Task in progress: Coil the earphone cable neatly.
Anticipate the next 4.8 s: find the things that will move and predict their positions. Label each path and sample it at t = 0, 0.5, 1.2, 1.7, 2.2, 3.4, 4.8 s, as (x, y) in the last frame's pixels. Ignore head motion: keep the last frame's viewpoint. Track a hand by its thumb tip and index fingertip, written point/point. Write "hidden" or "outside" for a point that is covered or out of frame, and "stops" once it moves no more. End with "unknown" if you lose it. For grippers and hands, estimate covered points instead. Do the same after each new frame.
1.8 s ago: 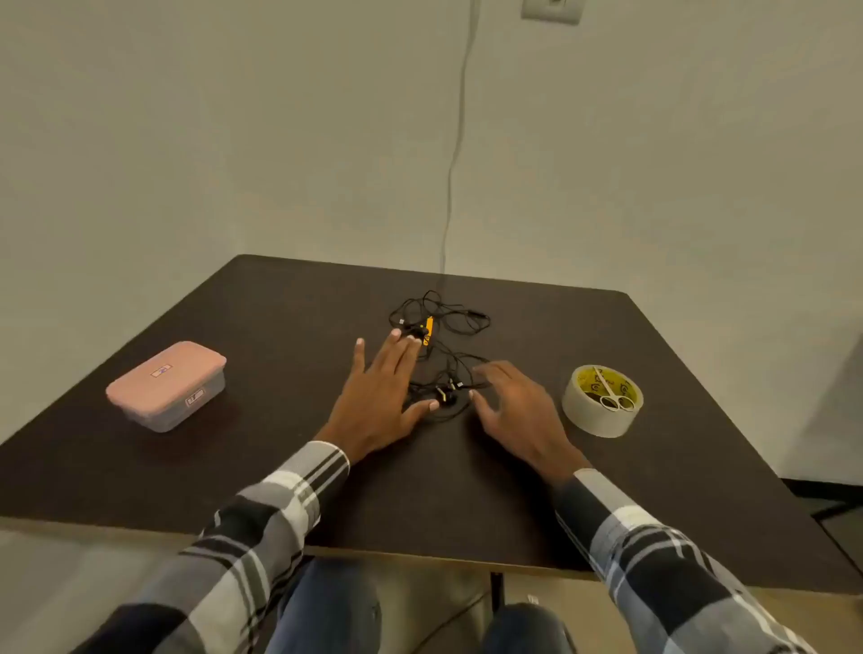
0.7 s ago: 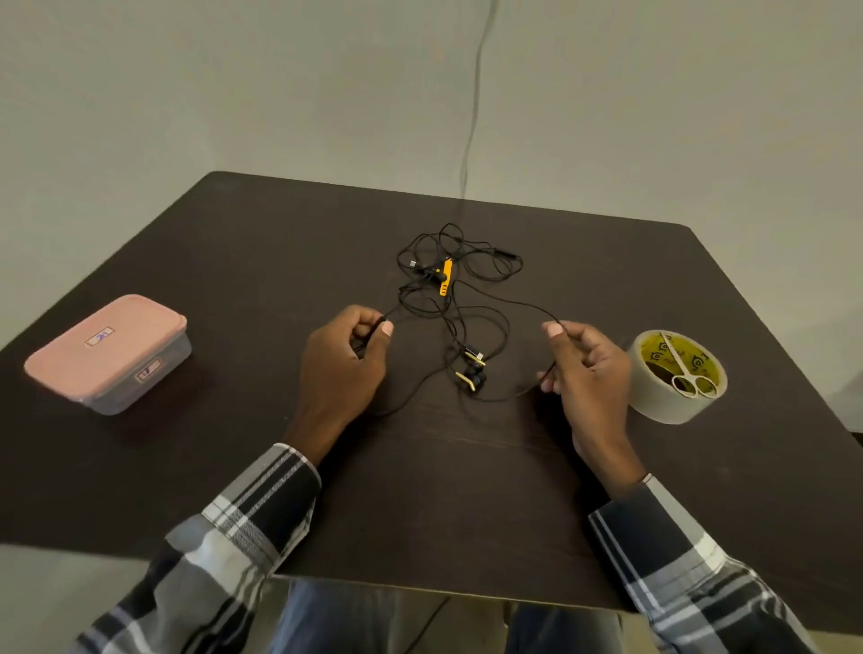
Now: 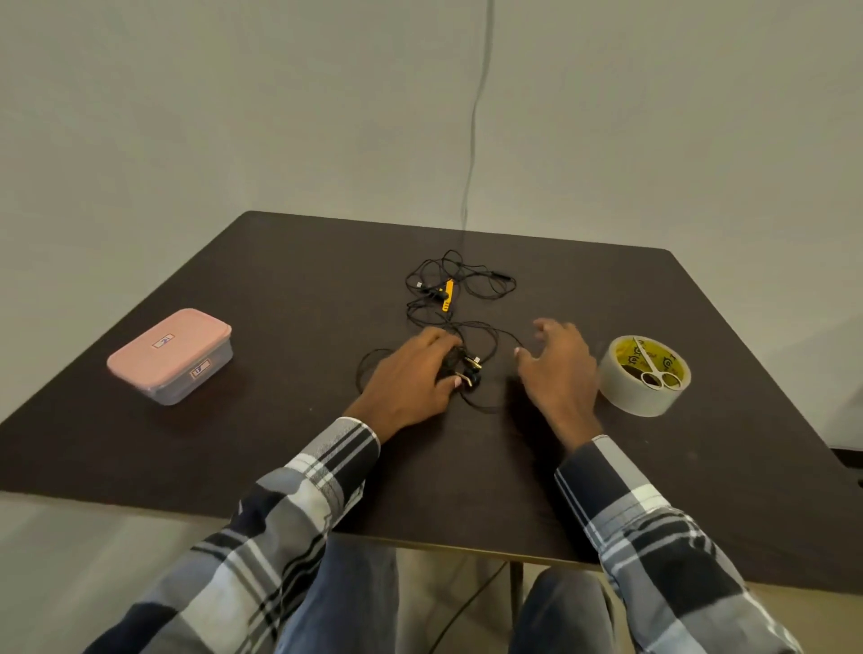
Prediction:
black wired earphones with gold-accented earbuds: (468, 367) (454, 361) (474, 315) (493, 249) (472, 238) (495, 303) (500, 292)
left hand: (456, 374)/(460, 341) (452, 304)/(459, 308) (429, 255)/(415, 256) (438, 201)/(436, 207) (421, 191)/(417, 197) (500, 208)/(500, 212) (506, 131)/(492, 139)
right hand: (520, 348)/(532, 323) (448, 340)/(445, 309) (536, 279)/(534, 258) (536, 304)/(537, 299) (567, 276)/(548, 306) (511, 250)/(499, 229) (523, 344)/(514, 317)

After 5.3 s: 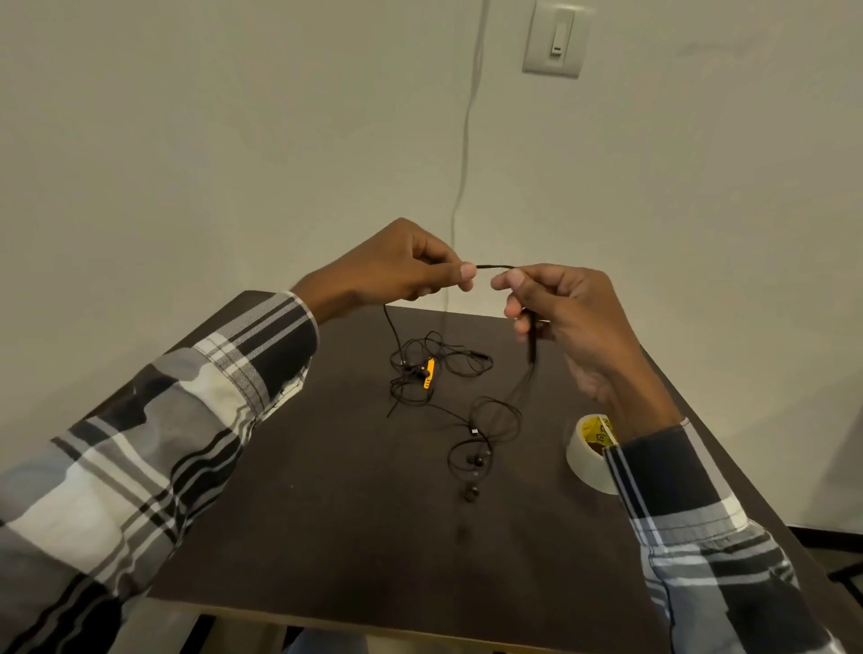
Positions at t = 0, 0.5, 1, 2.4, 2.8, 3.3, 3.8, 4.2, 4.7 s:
black wired earphones with gold-accented earbuds: (485, 405) (473, 286) (432, 422) (425, 410) (462, 424) (450, 416) (451, 421) (465, 427) (452, 447)
left hand: (476, 265)/(470, 288) (398, 257)/(399, 276) (442, 267)/(439, 283) (448, 248)/(446, 273) (396, 244)/(401, 267) (417, 267)/(418, 290) (409, 272)/(412, 296) (391, 278)/(398, 301) (425, 290)/(431, 312)
right hand: (513, 274)/(496, 284) (536, 321)/(523, 325) (473, 269)/(516, 211) (443, 270)/(439, 272) (609, 188)/(592, 199) (483, 310)/(491, 254) (524, 232)/(518, 235) (560, 299)/(560, 270) (435, 324)/(429, 326)

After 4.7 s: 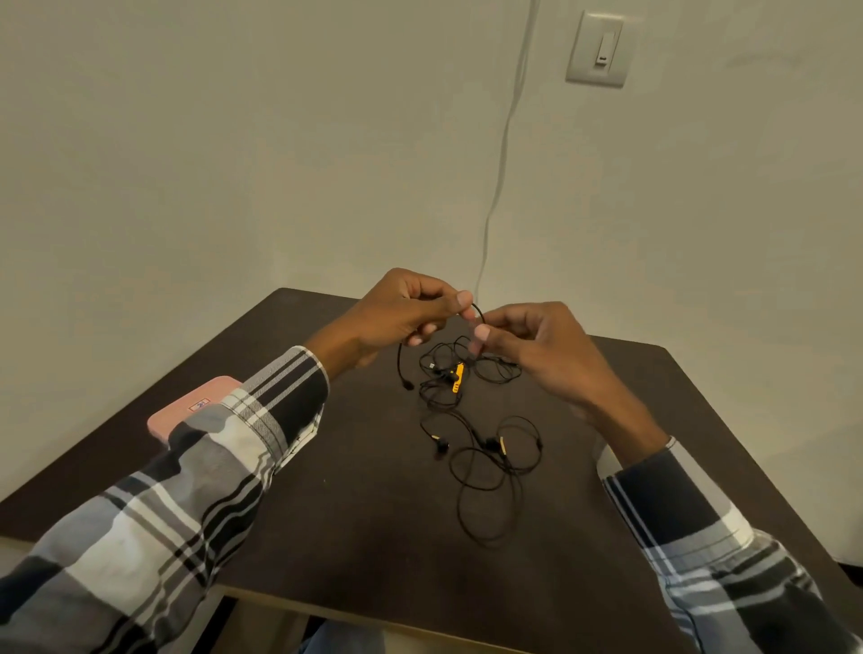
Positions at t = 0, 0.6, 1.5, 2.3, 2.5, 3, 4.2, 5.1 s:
black wired earphones with gold-accented earbuds: (488, 452) (494, 435) (471, 467) (515, 448) (514, 453) (483, 433) (484, 443) (494, 447)
left hand: (468, 295)/(472, 317) (486, 334)/(470, 370) (459, 283)/(459, 341) (501, 361)/(507, 403) (505, 372)/(505, 426) (450, 273)/(484, 323) (494, 353)/(508, 410) (467, 323)/(472, 365)
right hand: (476, 329)/(469, 330) (551, 264)/(537, 269) (456, 413)/(440, 422) (503, 341)/(515, 357) (493, 326)/(515, 333) (469, 361)/(464, 392) (483, 293)/(495, 308) (510, 416)/(505, 433)

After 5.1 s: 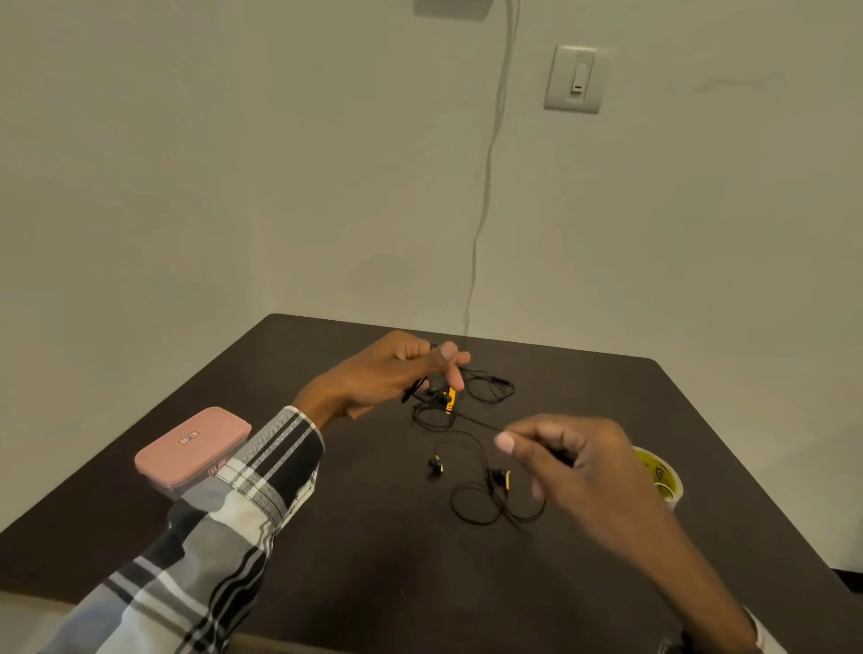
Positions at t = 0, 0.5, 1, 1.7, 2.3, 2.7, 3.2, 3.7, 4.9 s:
black wired earphones with gold-accented earbuds: (485, 472) (453, 433) (420, 363) (478, 388) (440, 393) (407, 349) (448, 402) (449, 410) (456, 423)
left hand: (455, 347)/(462, 389) (484, 390)/(492, 449) (414, 291)/(449, 333) (476, 373)/(479, 415) (443, 323)/(504, 349) (412, 291)/(446, 305) (476, 368)/(470, 417) (462, 339)/(485, 404) (492, 377)/(471, 432)
right hand: (500, 441)/(495, 458) (486, 311)/(499, 325) (453, 438)/(448, 474) (498, 352)/(508, 373) (456, 376)/(442, 395) (454, 460)/(437, 451) (527, 344)/(528, 352) (479, 354)/(466, 362) (498, 386)/(483, 382)

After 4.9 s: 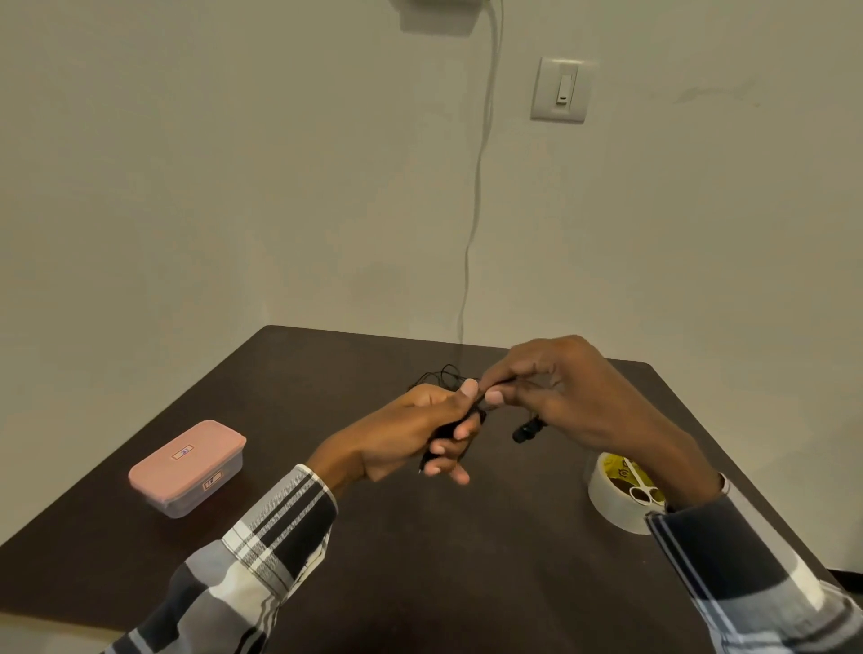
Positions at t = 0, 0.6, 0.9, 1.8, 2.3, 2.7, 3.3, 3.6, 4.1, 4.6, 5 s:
black wired earphones with gold-accented earbuds: (448, 432) (481, 444) (473, 465) (481, 471) (480, 484) (483, 488) (482, 497) (481, 495) (480, 494) (475, 476) (460, 475)
left hand: (482, 385)/(462, 439) (485, 382)/(456, 427) (492, 404)/(454, 442) (479, 413)/(472, 460) (491, 422)/(483, 469) (493, 428)/(483, 474) (491, 436)/(485, 480) (487, 432)/(488, 477) (482, 428)/(483, 478) (470, 412)/(475, 455) (447, 417)/(451, 460)
right hand: (489, 394)/(474, 390) (479, 426)/(460, 417) (475, 447)/(459, 436) (487, 452)/(472, 452) (478, 464)/(472, 463) (491, 474)/(477, 472) (484, 486)/(485, 459) (493, 487)/(486, 451) (490, 476)/(488, 448) (474, 468)/(474, 453) (486, 475)/(480, 444)

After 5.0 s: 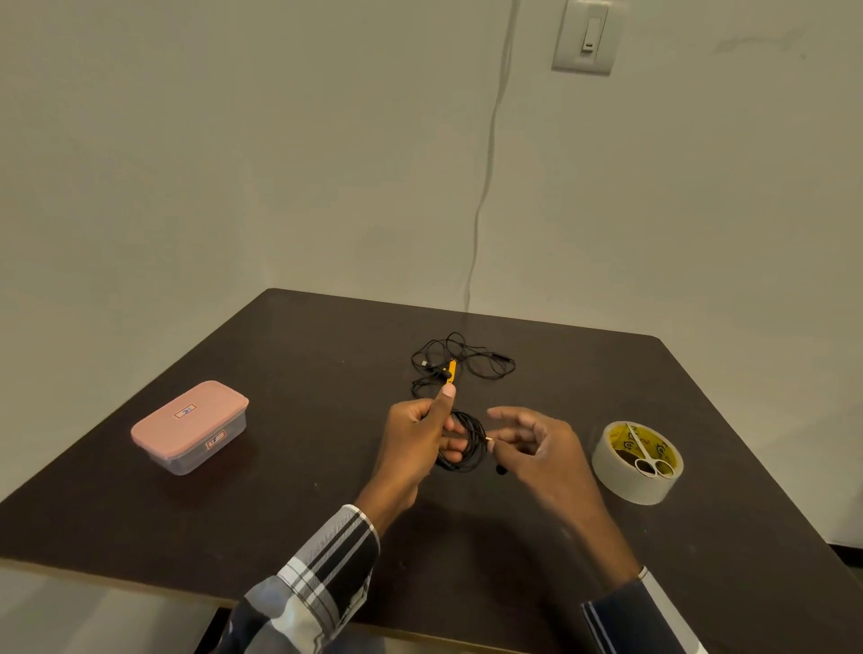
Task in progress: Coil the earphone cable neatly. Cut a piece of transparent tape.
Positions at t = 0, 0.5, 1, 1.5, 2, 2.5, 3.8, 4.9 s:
black wired earphones with gold-accented earbuds: (465, 442) (450, 441) (432, 469) (425, 479) (444, 472) stops
roll of transparent tape with yellow core: (636, 463) (636, 463) (636, 463) (636, 463) (636, 463) (636, 463) (616, 441) (548, 453)
small metal scissors: (647, 457) (647, 457) (647, 457) (647, 457) (647, 457) (647, 457) (615, 451) (572, 424)
left hand: (452, 384)/(455, 427) (433, 388)/(448, 422) (410, 455)/(414, 463) (403, 454)/(405, 460) (431, 422)/(427, 438) (571, 441)/(565, 427) (586, 412)/(591, 414) (522, 379)/(526, 377)
right hand: (490, 443)/(485, 412) (471, 435)/(455, 430) (456, 452)/(444, 470) (445, 448)/(447, 446) (544, 400)/(539, 398) (657, 445)/(664, 437) (594, 466)/(608, 456) (543, 431)/(545, 439)

